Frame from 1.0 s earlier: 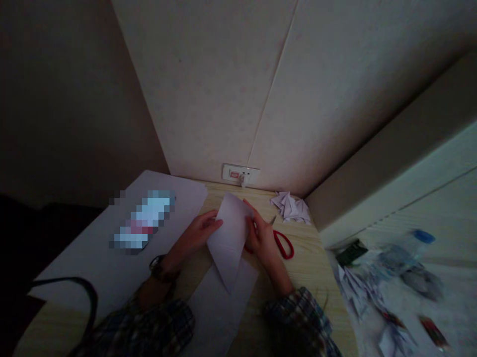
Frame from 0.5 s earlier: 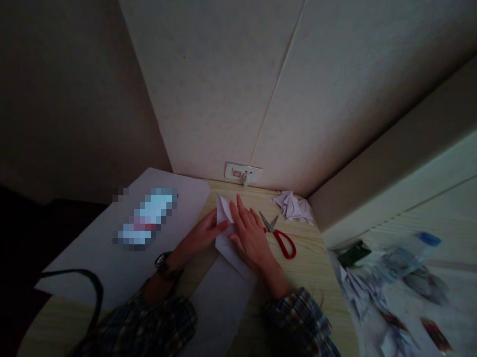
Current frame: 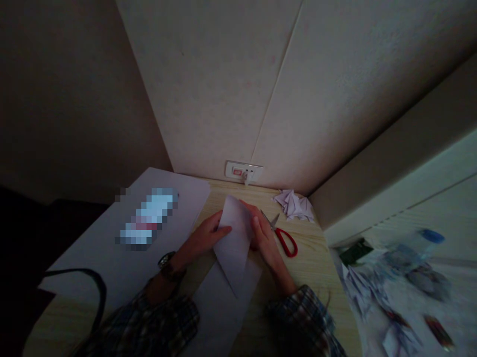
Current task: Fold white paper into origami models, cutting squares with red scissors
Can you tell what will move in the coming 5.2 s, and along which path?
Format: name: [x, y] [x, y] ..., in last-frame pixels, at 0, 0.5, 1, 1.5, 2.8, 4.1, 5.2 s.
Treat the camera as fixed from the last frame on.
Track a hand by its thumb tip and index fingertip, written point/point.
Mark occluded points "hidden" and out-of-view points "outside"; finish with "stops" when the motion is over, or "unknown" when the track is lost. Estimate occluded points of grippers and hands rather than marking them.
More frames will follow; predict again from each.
folded white paper: [235, 241] [235, 240] [234, 238] [234, 253] [234, 252] [234, 253] [232, 257]
left hand: [234, 226]/[235, 217] [234, 225]/[235, 215] [231, 217]/[233, 216] [239, 230]/[235, 239] [241, 231]/[237, 234] [238, 227]/[234, 236] [238, 231]/[234, 241]
right hand: [250, 216]/[240, 203] [245, 223]/[232, 207] [242, 224]/[229, 211] [241, 219]/[243, 223] [245, 217]/[251, 223] [245, 218]/[250, 224] [256, 215]/[262, 222]

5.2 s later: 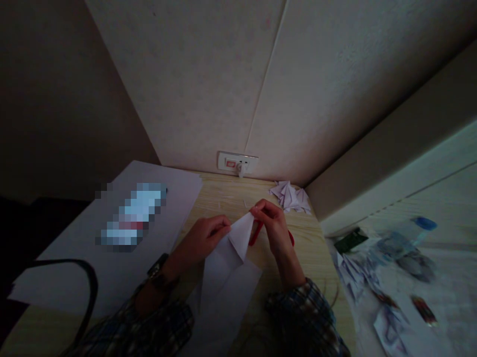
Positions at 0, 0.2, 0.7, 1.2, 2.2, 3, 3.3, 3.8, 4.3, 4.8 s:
folded white paper: [226, 254] [225, 255] [223, 253] [223, 247] [224, 231] [233, 218] [237, 225] [224, 209] [229, 199] [236, 198]
left hand: [232, 227]/[228, 237] [231, 227]/[227, 237] [229, 222]/[227, 232] [226, 218]/[224, 228] [218, 209]/[217, 217] [226, 216]/[225, 213] [229, 222]/[227, 222] [217, 207]/[214, 205] [219, 208]/[217, 200] [217, 209]/[208, 191]
right hand: [250, 209]/[256, 216] [251, 207]/[254, 216] [242, 209]/[248, 223] [237, 210]/[244, 227] [233, 214]/[239, 227] [246, 206]/[244, 210] [247, 207]/[246, 205] [243, 214]/[240, 194] [242, 220]/[225, 214] [246, 220]/[234, 216]

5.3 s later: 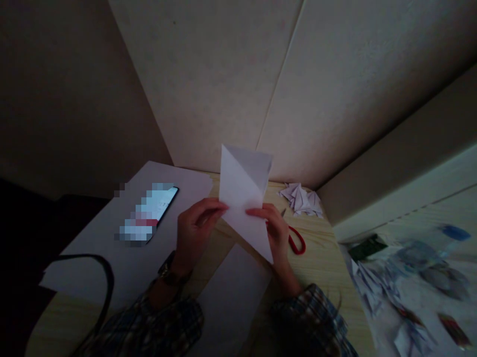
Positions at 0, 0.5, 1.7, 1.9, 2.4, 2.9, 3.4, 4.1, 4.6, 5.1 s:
folded white paper: [246, 196] [252, 193] [251, 193] [250, 187] [239, 189] [242, 195] [242, 197] [246, 200] [244, 201] [245, 219]
left hand: [223, 210]/[227, 210] [223, 214]/[231, 211] [228, 212]/[218, 212] [230, 211]/[218, 203] [234, 210]/[228, 208] [237, 216]/[232, 211] [228, 209]/[224, 204] [230, 208]/[224, 212] [223, 205]/[221, 207] [231, 217]/[233, 222]
right hand: [254, 220]/[247, 214] [263, 222]/[254, 216] [257, 215]/[263, 213] [256, 213]/[269, 207] [250, 211]/[255, 207] [251, 210]/[253, 216] [250, 211]/[251, 222] [249, 211]/[250, 213] [249, 211]/[250, 223] [248, 215]/[260, 193]

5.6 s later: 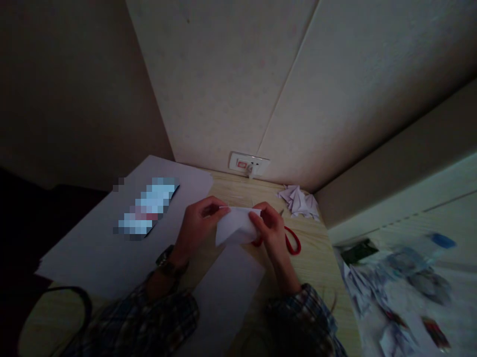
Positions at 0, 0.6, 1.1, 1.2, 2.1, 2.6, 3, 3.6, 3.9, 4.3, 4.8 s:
folded white paper: [237, 224] [237, 229] [234, 252] [234, 254] [230, 250] [230, 245] [231, 248] [235, 235] [232, 241] [231, 250] [225, 244]
left hand: [229, 210]/[226, 212] [231, 214]/[231, 219] [238, 216]/[233, 223] [239, 218]/[234, 226] [233, 214]/[230, 221] [230, 211]/[227, 218] [229, 216]/[228, 221] [230, 208]/[228, 209] [232, 215]/[229, 220] [237, 222]/[227, 231] [228, 210]/[228, 220]
right hand: [250, 212]/[252, 216] [247, 216]/[250, 222] [242, 219]/[246, 224] [240, 220]/[244, 224] [244, 218]/[247, 222] [246, 215]/[251, 221] [244, 217]/[252, 223] [256, 214]/[261, 219] [252, 213]/[258, 220] [240, 220]/[244, 223] [247, 217]/[251, 221]

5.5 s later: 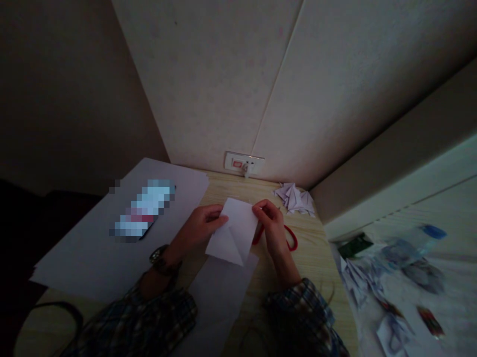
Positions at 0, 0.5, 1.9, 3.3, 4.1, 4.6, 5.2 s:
folded white paper: [233, 232] [229, 230] [227, 246] [240, 228] [243, 231] [238, 246] [243, 224]
left hand: [232, 218]/[234, 217] [227, 216]/[234, 214] [225, 213]/[222, 214] [231, 216]/[232, 215] [206, 194]/[203, 181] [230, 226]/[228, 228] [231, 220]/[226, 220]
right hand: [253, 207]/[257, 213] [242, 212]/[248, 219] [239, 217]/[246, 224] [244, 211]/[249, 215] [246, 210]/[253, 215] [240, 215]/[246, 221] [245, 210]/[246, 209]

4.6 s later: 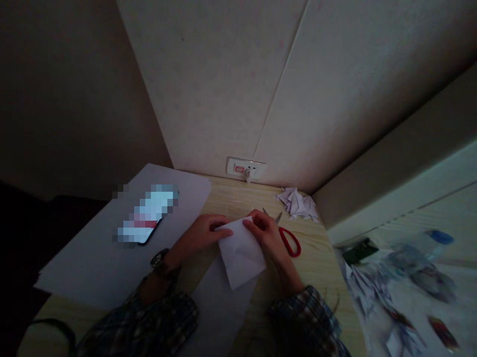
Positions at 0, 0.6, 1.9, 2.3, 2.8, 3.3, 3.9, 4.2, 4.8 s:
folded white paper: [241, 252] [246, 230] [237, 204] [236, 208] [235, 211] [237, 211] [232, 206] stops
left hand: [233, 232]/[231, 234] [234, 226]/[229, 226] [232, 212]/[228, 209] [225, 207]/[224, 203] [213, 200]/[210, 201] [212, 200]/[210, 202] [233, 215]/[227, 209] [230, 214]/[225, 208] [230, 212]/[227, 207]
right hand: [243, 221]/[249, 227] [247, 216]/[248, 214] unknown

